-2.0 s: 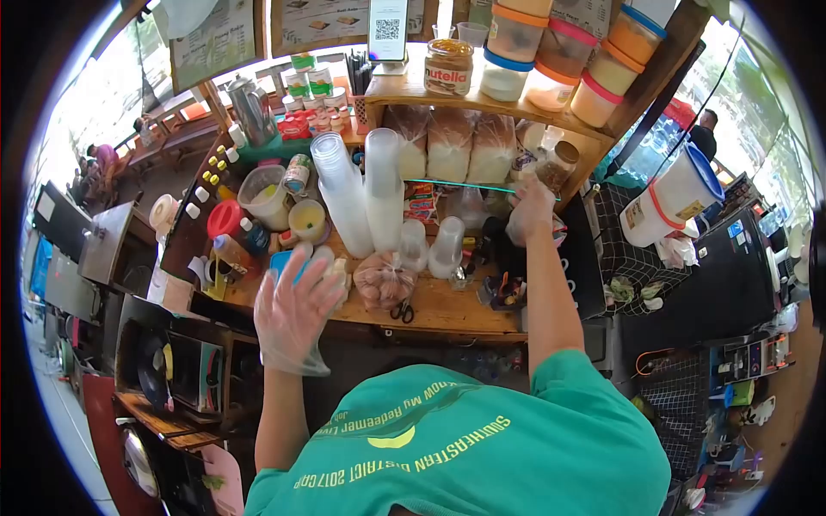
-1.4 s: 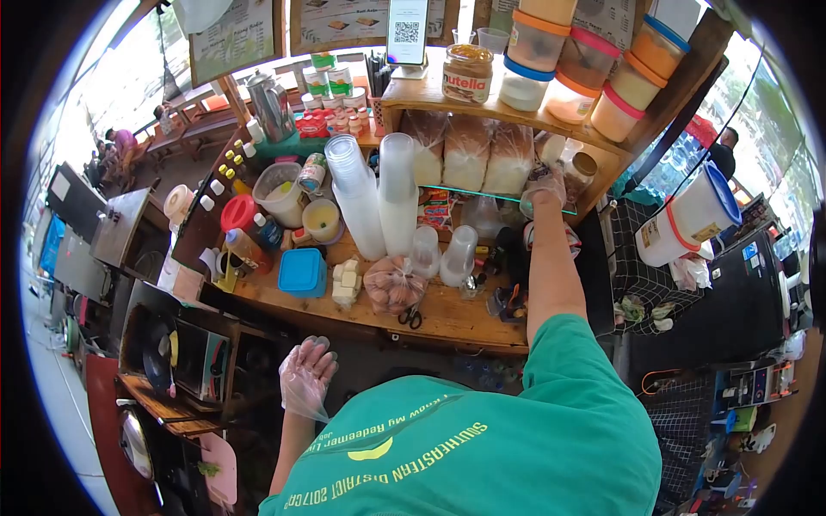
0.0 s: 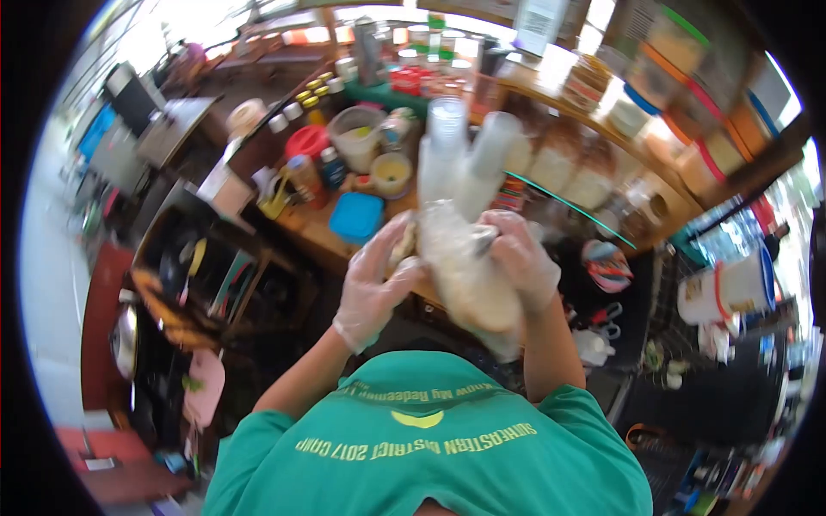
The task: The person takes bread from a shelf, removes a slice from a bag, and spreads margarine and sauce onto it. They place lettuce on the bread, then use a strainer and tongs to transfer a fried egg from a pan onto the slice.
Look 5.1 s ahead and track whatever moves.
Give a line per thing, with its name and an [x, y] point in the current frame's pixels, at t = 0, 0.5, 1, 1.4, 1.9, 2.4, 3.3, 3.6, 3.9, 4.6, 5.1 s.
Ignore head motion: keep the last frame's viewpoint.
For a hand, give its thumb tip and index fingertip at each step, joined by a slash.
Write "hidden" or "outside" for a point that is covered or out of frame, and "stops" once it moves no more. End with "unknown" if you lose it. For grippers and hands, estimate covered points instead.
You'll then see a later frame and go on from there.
clear plastic bread bag: [470, 277] [267, 330] [153, 354] [150, 414] [146, 388] [174, 371] [193, 375] [178, 394] [173, 418] [170, 434] [145, 447]
left hand: [412, 261]/[408, 232] [241, 266]/[242, 254] [165, 369]/[152, 358] [165, 413]/[165, 413] [145, 393]/[143, 390] [171, 372]/[163, 377] [193, 377]/[190, 378] [177, 398]/[175, 399] [172, 420]/[168, 422] [164, 437]/[160, 432] [118, 438]/[118, 437]
right hand: [488, 254]/[491, 234] [267, 297]/[265, 280] [165, 362]/[159, 351] [149, 407]/[136, 404] [156, 380]/[163, 375] [174, 358]/[180, 365] [194, 369]/[193, 371] [179, 387]/[185, 395] [172, 412]/[174, 414] [168, 422]/[170, 419] [161, 442]/[156, 431]

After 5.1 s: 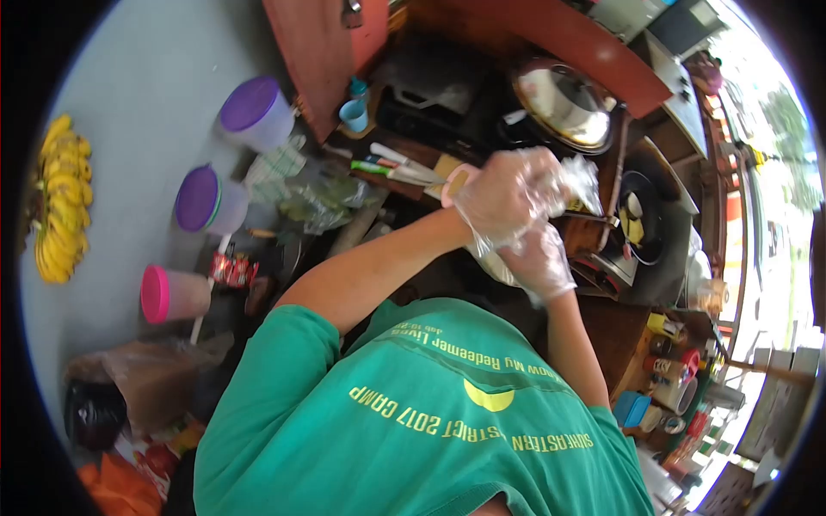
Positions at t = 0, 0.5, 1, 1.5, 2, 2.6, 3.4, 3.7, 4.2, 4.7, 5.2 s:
clear plastic bread bag: [516, 239] [616, 111] [541, 188] [572, 182] [611, 250] [616, 233] [613, 225] [542, 251] [569, 253] [568, 252] [616, 269]
white bread slice: hidden hidden hidden hidden hidden hidden hidden hidden hidden [614, 265] [619, 232]
left hand: [562, 195]/[557, 186] [614, 119]/[594, 129] [576, 62]/[575, 60] [596, 146]/[596, 146] [618, 144]/[629, 137] [602, 150]/[637, 152] [532, 214]/[557, 211] [569, 223]/[582, 220] [619, 258]/[633, 253] [617, 269]/[624, 243] [624, 240]/[618, 229]
right hand: [502, 244]/[513, 226] [485, 253]/[496, 213] [511, 219]/[536, 204] [559, 185]/[577, 171] [716, 245]/[685, 241] [679, 193]/[658, 188] [675, 156]/[652, 174] [551, 163]/[544, 184] [405, 357]/[436, 333] [667, 259]/[655, 232] [683, 308]/[682, 307]

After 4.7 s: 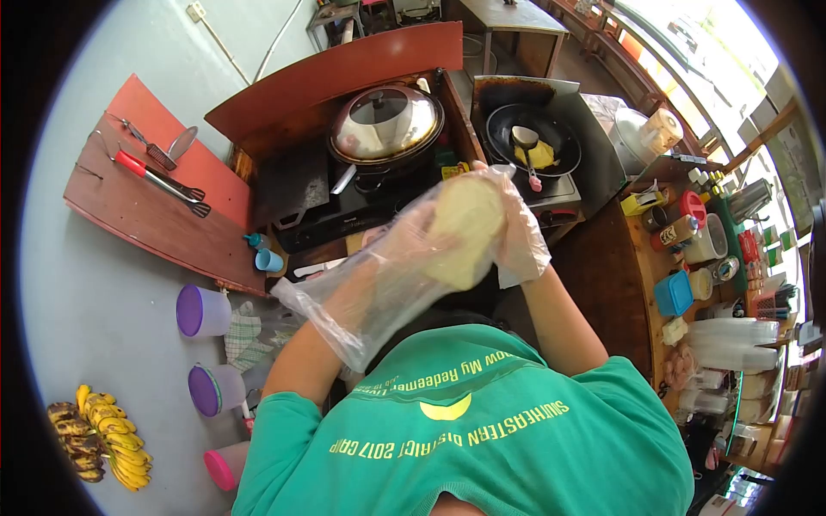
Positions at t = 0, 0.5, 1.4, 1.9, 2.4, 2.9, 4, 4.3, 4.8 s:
clear plastic bread bag: [407, 264] [525, 211] [424, 279] [389, 275] [416, 264] [499, 253] [580, 292] [578, 290] [571, 285]
white bread slice: [465, 232] [434, 208] [464, 221] [423, 232] [468, 238] [570, 246] [642, 301] [639, 299] [636, 285]
green-handled knife: [315, 283] [315, 283] [315, 283] [326, 278] [303, 287] [371, 70] [421, 70] [423, 58] [430, 71]
left hand: [463, 236]/[464, 204] [435, 214]/[438, 204] [330, 282]/[320, 269] [306, 286]/[306, 275] [289, 308]/[286, 313] [339, 71]/[343, 64] [420, 87]/[425, 83] [417, 76]/[426, 70] [440, 70]/[441, 67]
right hand: [506, 179]/[479, 168] [619, 181]/[617, 180] [481, 228]/[477, 220] [448, 243]/[450, 245] [486, 255]/[479, 253] [576, 265]/[560, 257] [647, 319]/[632, 312] [645, 318]/[629, 310] [640, 302]/[627, 296]

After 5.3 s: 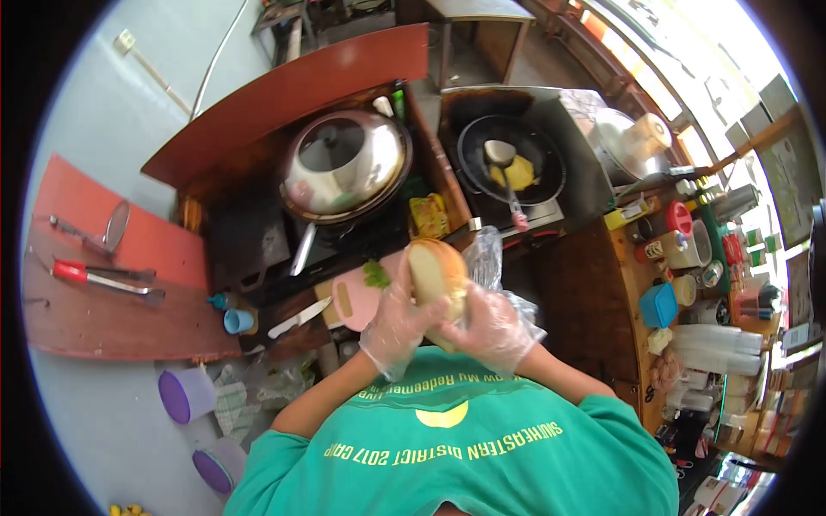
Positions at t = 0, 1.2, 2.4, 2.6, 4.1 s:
clear plastic bread bag: [490, 271] [368, 346] [406, 341] [435, 346] [445, 364]
white bread slice: [431, 284] [293, 326] stops
white bread slice: [449, 273] [328, 314] [314, 316] stops
white-handled knife: [299, 319] [288, 325] [365, 319] [393, 307] [382, 308]
left hand: [449, 302]/[424, 246] [280, 332]/[275, 319] [330, 339]/[336, 325] [354, 319]/[357, 301] [447, 358]/[446, 346]
right hand: [434, 317]/[454, 292] [332, 322]/[333, 323] [408, 330]/[415, 332] [438, 385]/[449, 386] [468, 307]/[474, 310]

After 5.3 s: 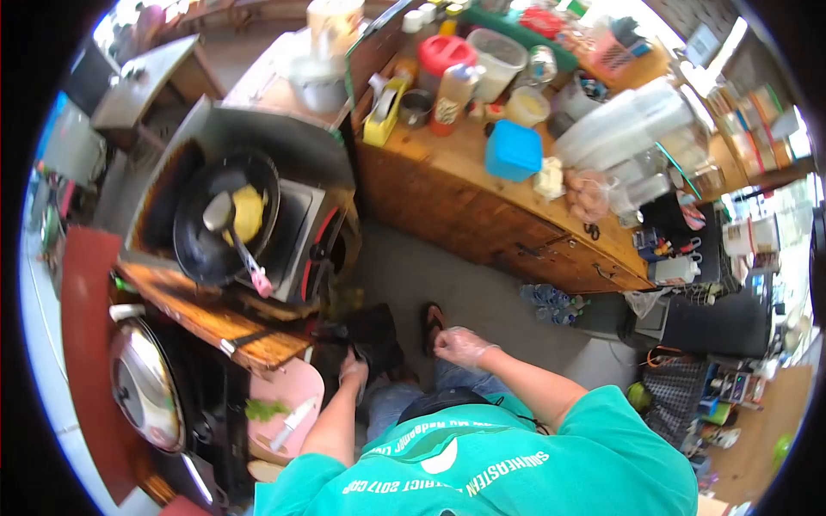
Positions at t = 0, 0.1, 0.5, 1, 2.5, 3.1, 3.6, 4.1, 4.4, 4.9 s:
red silicone spatula: hidden hidden hidden hidden [591, 80] [616, 65] [561, 21] [311, 381] [255, 451] [247, 427]
left hand: [360, 361]/[349, 343] [359, 376]/[358, 368] [552, 126]/[545, 127] [592, 99]/[587, 98] [595, 84]/[588, 82] [619, 68]/[614, 64] [555, 13]/[559, 15] [345, 409]/[355, 395] [274, 475]/[280, 466] [266, 449]/[262, 441]
right hand: [438, 350]/[441, 347] [473, 338]/[473, 334] [560, 324]/[559, 325] [597, 352]/[593, 354] [601, 306]/[598, 306] [596, 316]/[592, 319] [566, 309]/[566, 313] [484, 286]/[483, 289] [351, 396]/[354, 386] [216, 398]/[215, 390]

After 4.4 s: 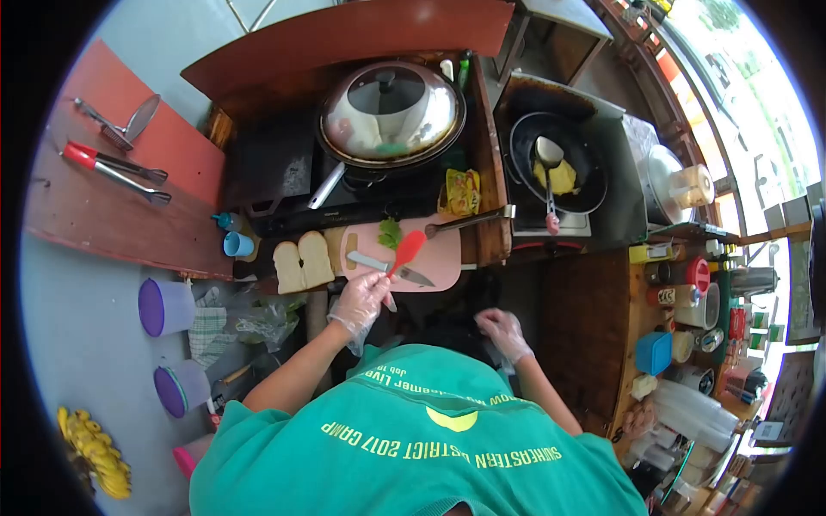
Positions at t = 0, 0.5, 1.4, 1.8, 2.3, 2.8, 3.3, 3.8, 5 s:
red silicone spatula: [404, 253] [399, 233] [338, 267] [339, 252] [542, 220] [208, 75] hidden hidden hidden
yellow margarine packet: [460, 191] [460, 191] [452, 189] [448, 185] [447, 251] [445, 266] [450, 251] [453, 257] [451, 258]
metal tongs: [470, 221] [470, 221] [470, 221] [470, 221] [502, 222] [330, 159] [91, 184] [94, 207] [96, 198]
left hand: [386, 279]/[394, 281] [384, 257]/[387, 251] [336, 293]/[339, 288] [362, 259]/[359, 275] [513, 215]/[510, 209] [204, 139]/[214, 133] unknown
right hand: [479, 322]/[481, 320] [457, 207]/[462, 204] [461, 186]/[467, 184] [461, 192]/[469, 197] [458, 264]/[459, 267] [452, 270]/[461, 270] [461, 255]/[467, 257] [464, 258]/[470, 260] [463, 260]/[471, 263]

